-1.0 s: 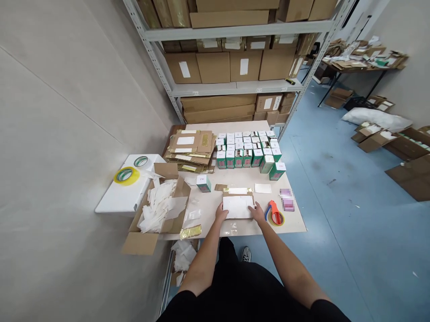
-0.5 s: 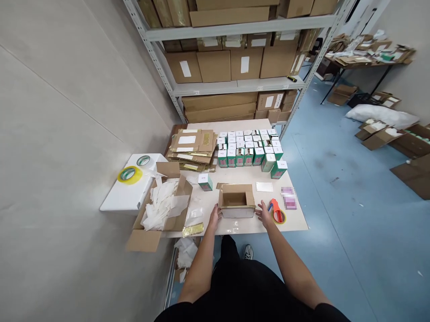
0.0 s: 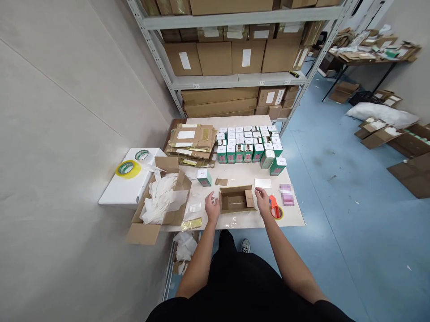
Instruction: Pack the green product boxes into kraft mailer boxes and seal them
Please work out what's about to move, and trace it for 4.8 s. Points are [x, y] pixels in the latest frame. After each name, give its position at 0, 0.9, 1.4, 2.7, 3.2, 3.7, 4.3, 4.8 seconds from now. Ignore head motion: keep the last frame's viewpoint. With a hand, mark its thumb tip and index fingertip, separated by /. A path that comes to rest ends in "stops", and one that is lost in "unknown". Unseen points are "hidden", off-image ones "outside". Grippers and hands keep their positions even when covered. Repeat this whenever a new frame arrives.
kraft mailer box: [236, 199] [237, 201] [223, 205] [184, 237] [196, 225] [230, 195] [235, 191] [232, 191]
piece of white packing material: hidden hidden hidden hidden [165, 196] [234, 190] stops
left hand: [218, 198]/[214, 191] [230, 214]/[232, 214] [220, 221]/[221, 220] [188, 251]/[190, 248] [199, 240]/[200, 238] [226, 210]/[226, 208] [231, 203]/[231, 197] [197, 179]/[198, 174]
right hand: [255, 191]/[254, 188] [243, 210]/[239, 206] [236, 215]/[240, 197] [161, 215]/[160, 215] [161, 202]/[161, 203] [236, 194]/[232, 189] [236, 180]/[235, 178] [211, 174]/[210, 174]

